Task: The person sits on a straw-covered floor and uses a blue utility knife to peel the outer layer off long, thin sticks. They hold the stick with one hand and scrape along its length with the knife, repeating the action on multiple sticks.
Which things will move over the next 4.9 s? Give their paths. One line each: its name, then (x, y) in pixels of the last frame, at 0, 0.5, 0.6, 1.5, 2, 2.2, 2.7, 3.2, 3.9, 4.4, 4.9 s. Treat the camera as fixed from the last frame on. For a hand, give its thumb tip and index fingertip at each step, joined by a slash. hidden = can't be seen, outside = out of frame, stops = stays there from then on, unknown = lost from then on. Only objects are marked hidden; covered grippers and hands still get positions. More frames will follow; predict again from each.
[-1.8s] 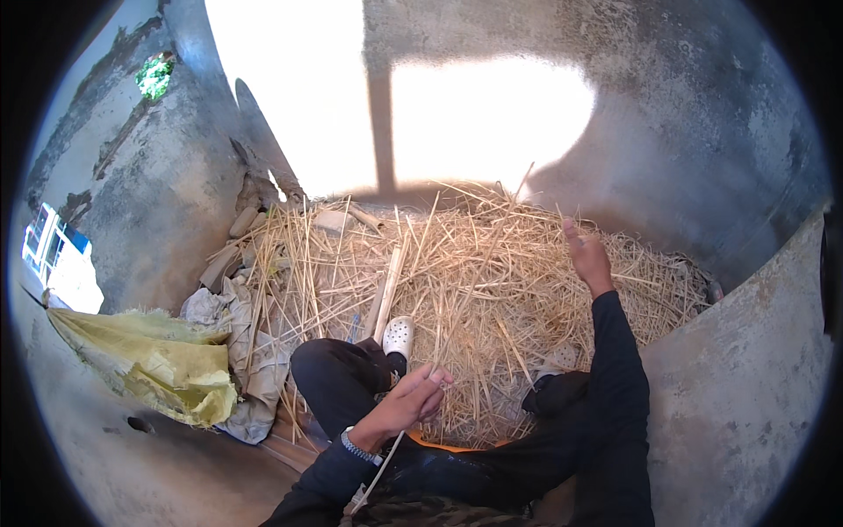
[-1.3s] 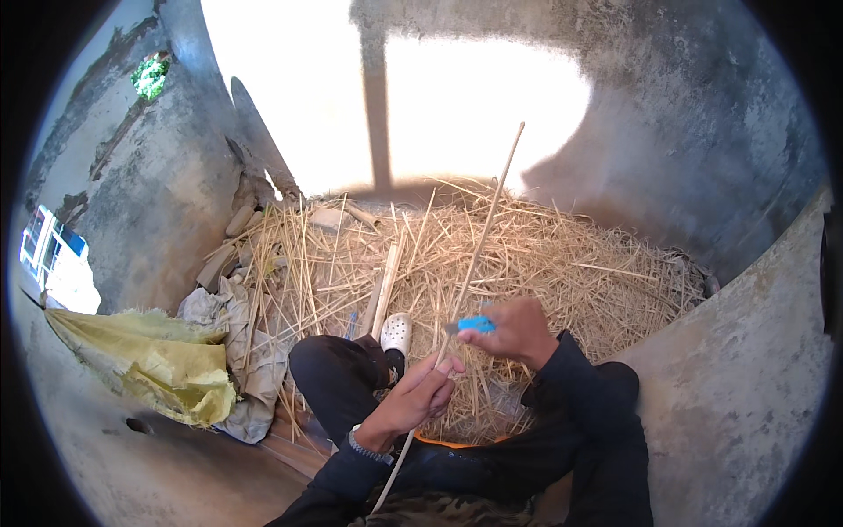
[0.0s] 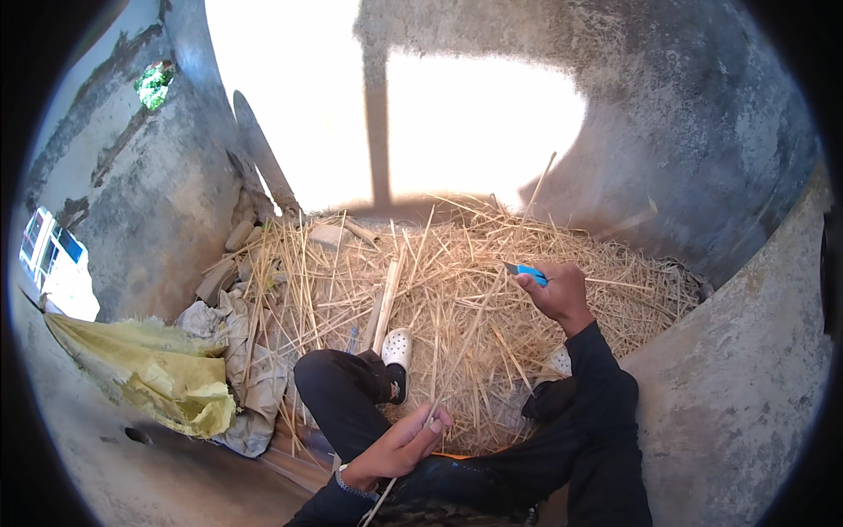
blue utility knife: (532, 275) (579, 233) (586, 228) (569, 249) (548, 266) (555, 263) (568, 264) (581, 264) (465, 341) (439, 368) (523, 285)
long thin bamboo stick: (469, 340) (511, 341) (514, 341) (451, 334) (504, 319) (507, 315) (509, 314) (522, 313) (464, 279) (475, 292) (473, 337)
left hand: (440, 423)/(449, 425) (454, 460)/(461, 453) (456, 462)/(462, 454) (434, 407)/(441, 408) (479, 352)/(479, 330) (482, 342)/(484, 317) (484, 341)/(486, 313) (494, 335)/(501, 303) (469, 288)/(463, 280) (477, 301)/(472, 299) (458, 364)/(476, 370)
right hand: (522, 270)/(546, 284) (566, 229)/(580, 240) (576, 224)/(589, 238) (548, 237)/(561, 266) (531, 256)/(525, 279) (539, 250)/(534, 273) unknown

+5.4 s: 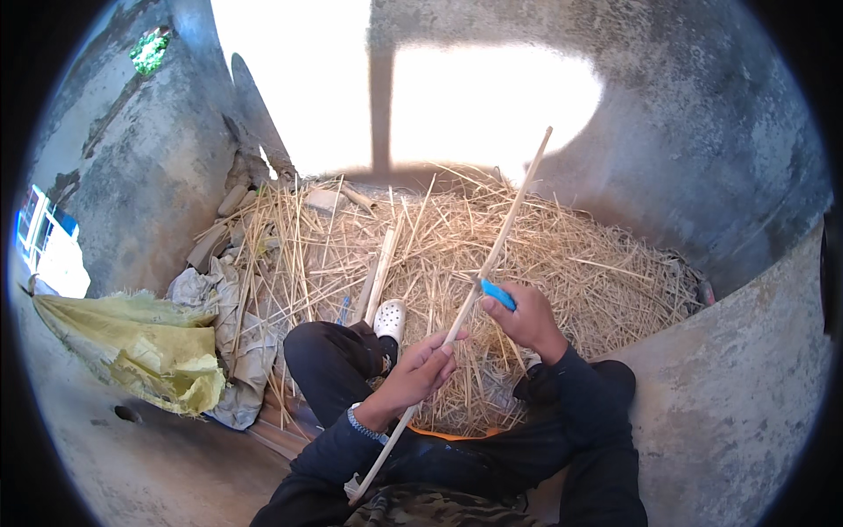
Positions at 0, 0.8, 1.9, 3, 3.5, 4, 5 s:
blue utility knife: (499, 295) (499, 283) (475, 311) (551, 235) (578, 197) (562, 223) (571, 223)
long thin bamboo stick: (466, 308) (461, 325) (448, 321) (489, 334) (498, 332) (471, 343) (463, 362)
left hand: (451, 348)/(469, 338) (458, 369)/(468, 358) (437, 369)/(445, 353) (462, 399)/(476, 382) (456, 418)/(469, 400) (420, 423)/(433, 408) (413, 442)/(420, 428)
right hand: (480, 300)/(495, 305) (478, 293)/(512, 301) (454, 328)/(491, 327) (535, 239)/(563, 249) (566, 193)/(587, 212) (551, 227)/(576, 232) (562, 211)/(557, 218)

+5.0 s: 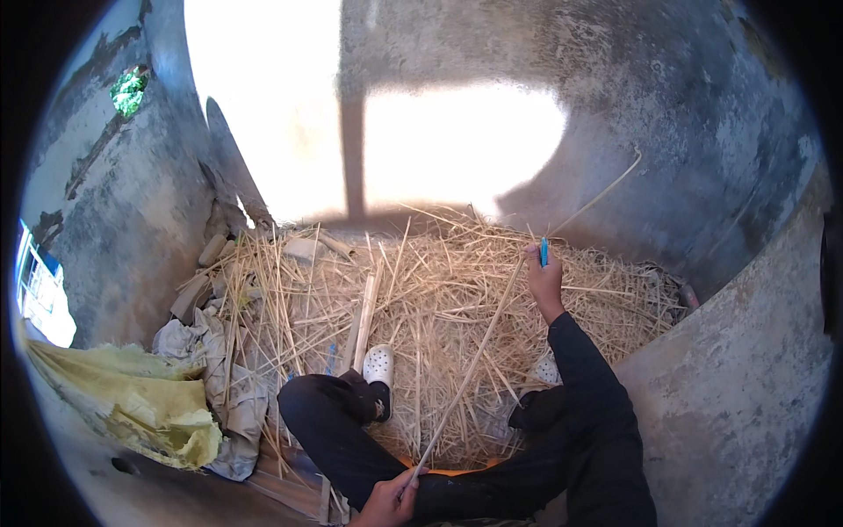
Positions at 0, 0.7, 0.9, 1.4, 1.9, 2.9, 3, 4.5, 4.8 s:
blue utility knife: (544, 254) (583, 234) (546, 270) (452, 374) (459, 358) (477, 337) (467, 353) hidden (495, 309)
long thin bamboo stick: (454, 402) (420, 402) (428, 370) (434, 357) (437, 352) (443, 358) (441, 360) (450, 392) (439, 352)
left hand: (416, 482)/(421, 468) (402, 473)/(412, 466) (404, 437)/(421, 438) (417, 395)/(435, 406) (419, 392)/(432, 403) (423, 392)/(425, 408) (422, 392)/(423, 407) (413, 460)/(418, 481) (412, 426)/(430, 423)
right hand: (535, 245)/(530, 251) (577, 235)/(577, 254) (536, 269)/(551, 286) (441, 382)/(471, 368) (443, 374)/(481, 358) (455, 354)/(485, 350) (451, 366)/(480, 359) (593, 249)/(602, 275) (486, 312)/(512, 318)

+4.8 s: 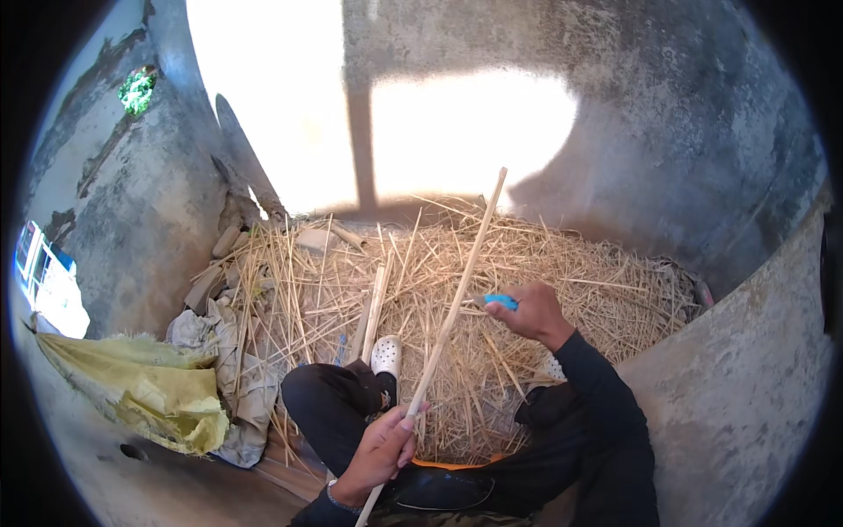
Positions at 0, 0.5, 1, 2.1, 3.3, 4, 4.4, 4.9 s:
blue utility knife: (501, 302) (496, 298) (579, 246) (514, 293) (563, 260) (482, 338) (488, 318) (489, 319)
long thin bamboo stick: (440, 345) (451, 354) (492, 377) (464, 363) (494, 368) (454, 358) stops
left hand: (408, 418)/(428, 416) (414, 425)/(438, 427) (425, 465)/(447, 470) (416, 451)/(439, 453) (433, 454)/(450, 457) (444, 376)/(460, 362) (448, 388)/(463, 371) (443, 394)/(460, 377)
right hand: (490, 305)/(519, 312) (477, 312)/(507, 317) (552, 239)/(567, 264) (495, 299)/(525, 304) (548, 244)/(542, 266) (467, 343)/(504, 338) (473, 321)/(511, 323) (469, 335)/(502, 332)

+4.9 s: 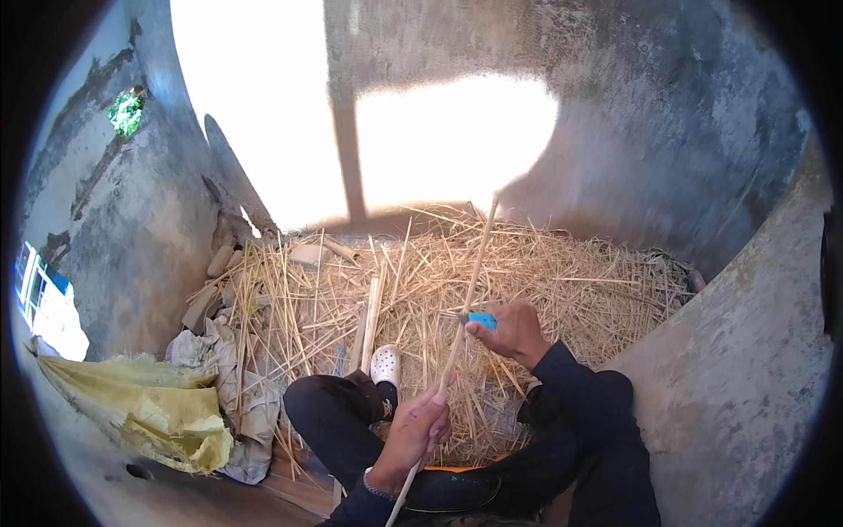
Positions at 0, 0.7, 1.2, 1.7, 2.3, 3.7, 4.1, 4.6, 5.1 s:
blue utility knife: (482, 320) (548, 243) (554, 254) (554, 269) (543, 265) (482, 327) (479, 343) (557, 250) (498, 311)
long thin bamboo stick: (452, 360) (487, 380) (482, 387) (474, 393) (464, 392) (440, 382) (440, 390) (480, 386) (435, 374)
left hand: (442, 395)/(458, 378) (471, 424)/(484, 404) (468, 419)/(482, 405) (457, 431)/(470, 414) (445, 433)/(461, 418) (439, 418)/(438, 396) (440, 425)/(438, 402) (463, 440)/(463, 413) (422, 405)/(439, 390)
right hand: (464, 336)/(496, 333) (531, 242)/(553, 260) (539, 255)/(566, 264) (539, 277)/(564, 274) (532, 262)/(553, 282) (464, 337)/(501, 333) (464, 343)/(499, 341) (536, 246)/(560, 268) (479, 317)/(511, 327)

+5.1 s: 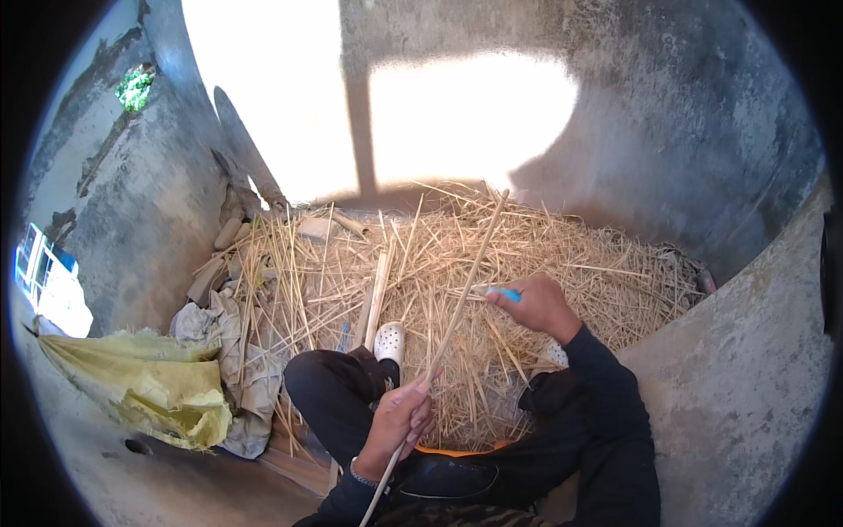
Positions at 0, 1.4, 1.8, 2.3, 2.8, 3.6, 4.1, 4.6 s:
blue utility knife: (507, 294) (490, 299) (471, 346) (525, 266) (542, 243) (513, 263) (551, 232) (543, 258)
long thin bamboo stick: (439, 356) (464, 354) (435, 359) (468, 360) (473, 368) (454, 356) (480, 359) (440, 354)
left hand: (424, 386)/(442, 372) (442, 407)/(449, 380) (428, 390)/(435, 366) (447, 412)/(454, 386) (457, 424)/(459, 392) (436, 406)/(446, 383) (456, 422)/(463, 393) (419, 393)/(441, 383)
right hand: (488, 299)/(520, 311) (473, 302)/(509, 306) (456, 354)/(497, 341) (497, 276)/(525, 288) (525, 238)/(550, 262) (492, 267)/(526, 282) (532, 227)/(557, 251) (516, 252)/(545, 278)

